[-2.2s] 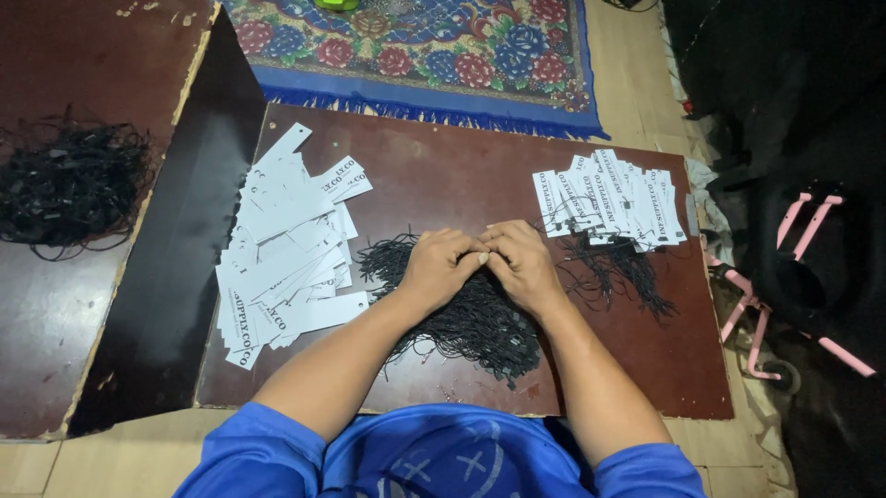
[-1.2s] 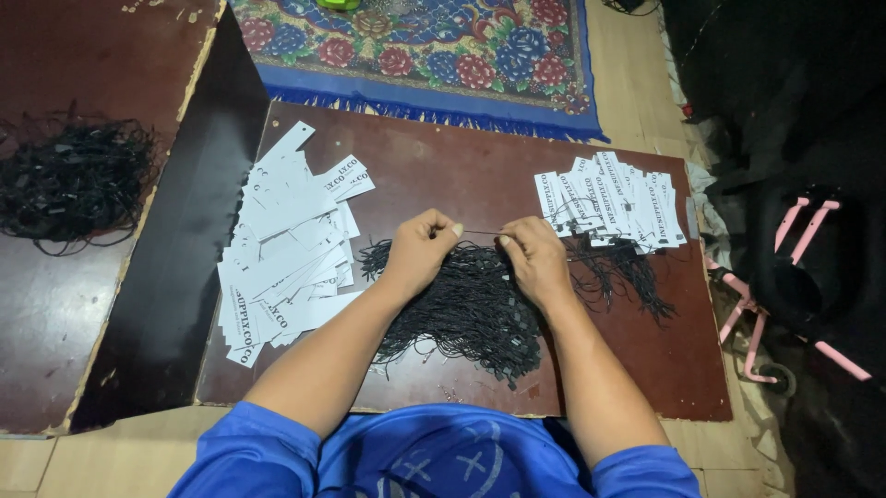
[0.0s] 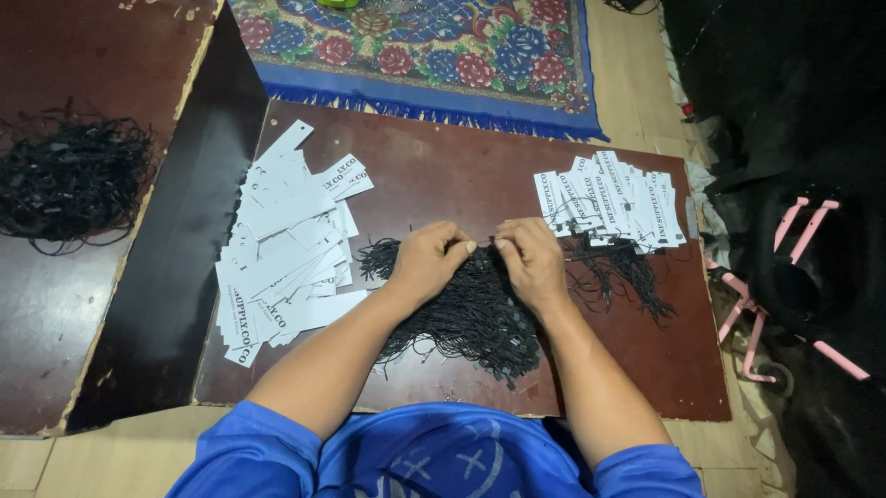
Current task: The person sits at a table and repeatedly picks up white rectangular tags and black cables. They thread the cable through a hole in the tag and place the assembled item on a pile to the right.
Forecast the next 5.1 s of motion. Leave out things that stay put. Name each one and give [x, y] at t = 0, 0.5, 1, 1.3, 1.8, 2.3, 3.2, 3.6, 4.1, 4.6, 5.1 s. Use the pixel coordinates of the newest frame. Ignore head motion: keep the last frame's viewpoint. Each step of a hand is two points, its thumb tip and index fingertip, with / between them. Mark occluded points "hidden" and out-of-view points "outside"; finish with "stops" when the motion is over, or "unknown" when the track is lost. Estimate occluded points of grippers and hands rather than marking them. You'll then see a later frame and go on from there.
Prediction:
white rectangular printed tag: hidden hidden hidden hidden hidden hidden hidden hidden hidden [376, 211] [424, 228]
left hand: [470, 242]/[468, 244] [448, 226]/[449, 227] [442, 223]/[452, 214] [462, 242]/[473, 228] [471, 254]/[485, 232] [469, 240]/[475, 230] [356, 204]/[348, 184] [307, 210]/[301, 200] [304, 186]/[300, 195] [372, 203]/[372, 180] [421, 213]/[436, 202]
right hand: [501, 238]/[498, 243] [511, 231]/[508, 236] [503, 236]/[502, 232] [486, 249]/[486, 238] [475, 258]/[477, 259] [483, 251]/[486, 255] [486, 248]/[488, 250] stops

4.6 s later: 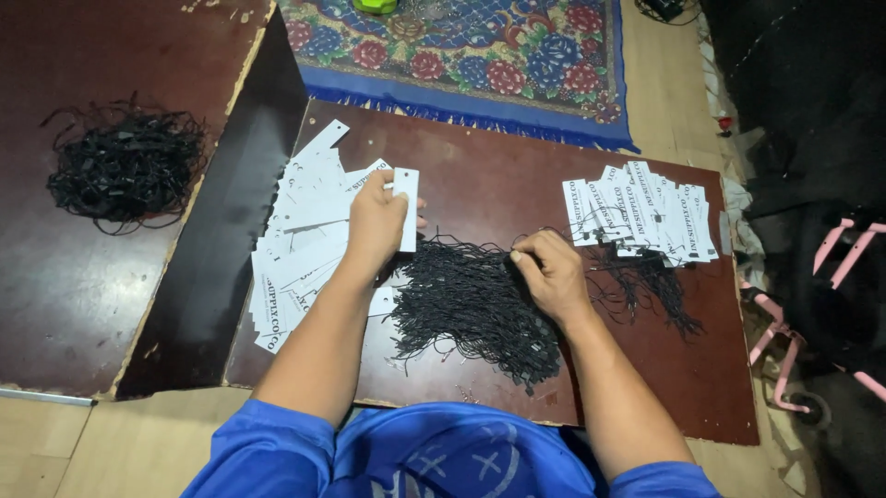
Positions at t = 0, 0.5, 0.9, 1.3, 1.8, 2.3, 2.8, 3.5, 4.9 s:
black tag string: [521, 241] [512, 241] [513, 240] [506, 240] [508, 243] [512, 244] [510, 245] [501, 247] hidden
white rectangular printed tag: [404, 209] [450, 229] [473, 233] [487, 246] [488, 257] [491, 261] [490, 263] [486, 277] [476, 287]
left hand: [402, 201]/[402, 180] [449, 214]/[463, 203] [469, 227]/[482, 214] [497, 243]/[499, 211] [500, 256]/[508, 226] [501, 267]/[510, 232] [500, 269]/[508, 236] [490, 247]/[502, 244] [494, 252]/[495, 255]
right hand: [513, 250]/[514, 254] [517, 248]/[518, 250] [518, 244]/[518, 247] [508, 245]/[507, 247] [510, 243]/[511, 246] [515, 241]/[515, 246] [513, 242]/[514, 248] [504, 248]/[506, 254] [496, 256]/[501, 262]

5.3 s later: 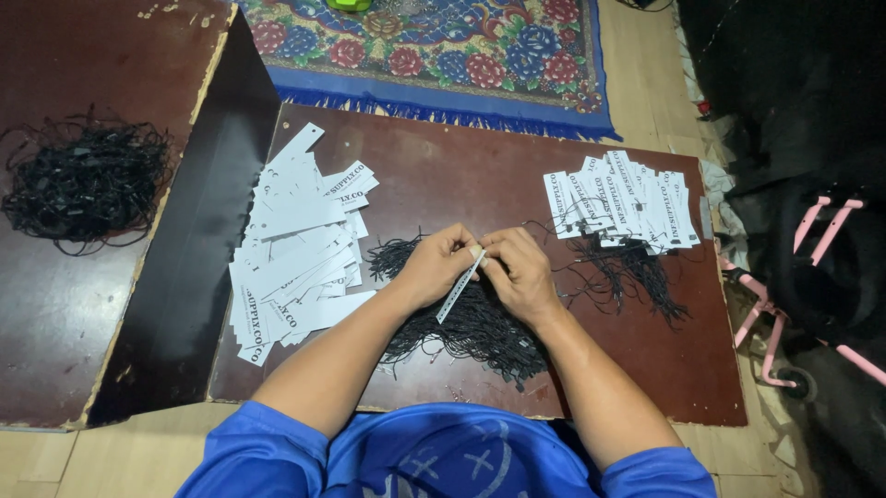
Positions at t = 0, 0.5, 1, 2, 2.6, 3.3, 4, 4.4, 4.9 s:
black tag string: hidden hidden hidden [480, 254] [476, 246] [479, 233] [446, 243] [518, 247] [490, 253]
white rectangular printed tag: [460, 286] [459, 288] [460, 288] [455, 288] [464, 266] [498, 208] [492, 236] [487, 250] [475, 299]
left hand: [476, 249]/[477, 253] [476, 250]/[478, 256] [475, 250]/[477, 257] [475, 248]/[475, 255] [464, 232]/[466, 239] [429, 210]/[429, 213] [420, 202]/[416, 207] [463, 246]/[476, 216] [478, 263]/[492, 252]
right hand: [481, 254]/[485, 260] [480, 255]/[484, 260] [479, 254]/[484, 260] [475, 262]/[477, 250] [496, 250]/[497, 253] [529, 229]/[537, 224] [529, 229]/[530, 219] [526, 234]/[530, 222] [491, 259]/[494, 250]

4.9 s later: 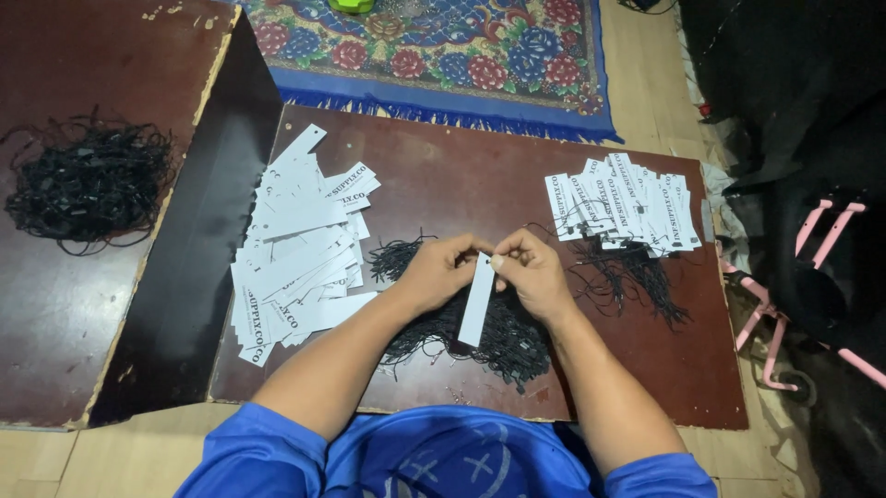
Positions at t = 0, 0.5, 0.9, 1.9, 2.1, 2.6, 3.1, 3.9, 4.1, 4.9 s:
black tag string: [491, 255] [481, 248] [466, 265] [463, 210] [476, 212] [455, 231] [466, 251] [487, 253] [498, 251] [537, 241]
white rectangular printed tag: [476, 300] [467, 288] [435, 288] [508, 239] [529, 222] [498, 253] [503, 246] [539, 227] [553, 221] [587, 202]
left hand: [479, 264]/[493, 253] [471, 242]/[467, 249] [452, 223]/[449, 227] [437, 215]/[434, 223] [447, 228]/[446, 230] [457, 239]/[461, 196] [467, 255]/[466, 253] [485, 269]/[485, 250] [480, 266]/[479, 241] [491, 294]/[495, 289]
right hand: [492, 261]/[495, 252] [497, 257]/[496, 243] [478, 280]/[481, 272] [534, 264]/[519, 241] [559, 247]/[539, 219] [530, 262]/[507, 250] [553, 250]/[508, 237] [525, 234]/[522, 250] [542, 228]/[537, 236] [567, 218]/[570, 215]

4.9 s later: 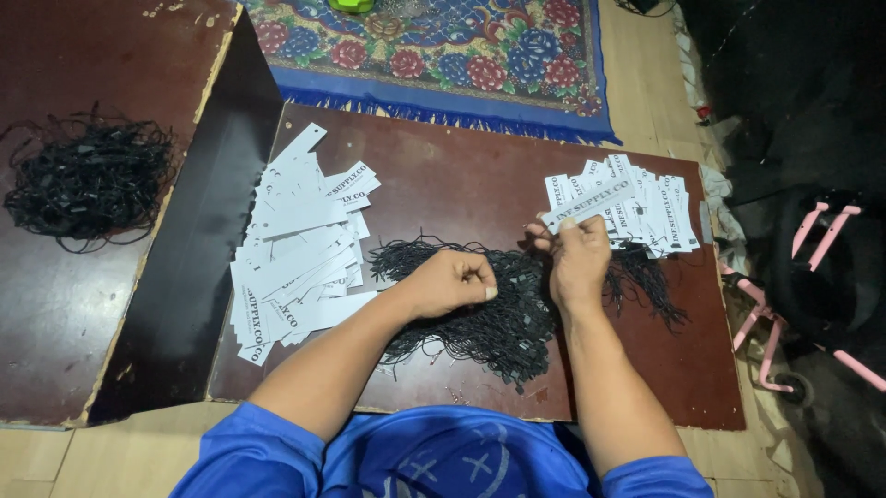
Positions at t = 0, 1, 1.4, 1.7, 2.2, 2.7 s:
black tag string: [537, 242] [636, 248] [635, 251] hidden hidden hidden
white rectangular printed tag: [587, 203] [676, 193] [671, 208] stops
left hand: [491, 294]/[495, 290] [492, 296]/[505, 285] [491, 294]/[504, 281] [489, 291]/[501, 279] [455, 233]/[463, 224] [466, 252]/[464, 245]
right hand: [567, 219]/[570, 216] [673, 224]/[689, 211] [663, 231]/[664, 220] [658, 227]/[664, 221] [546, 233]/[542, 226] [505, 255]/[505, 252]

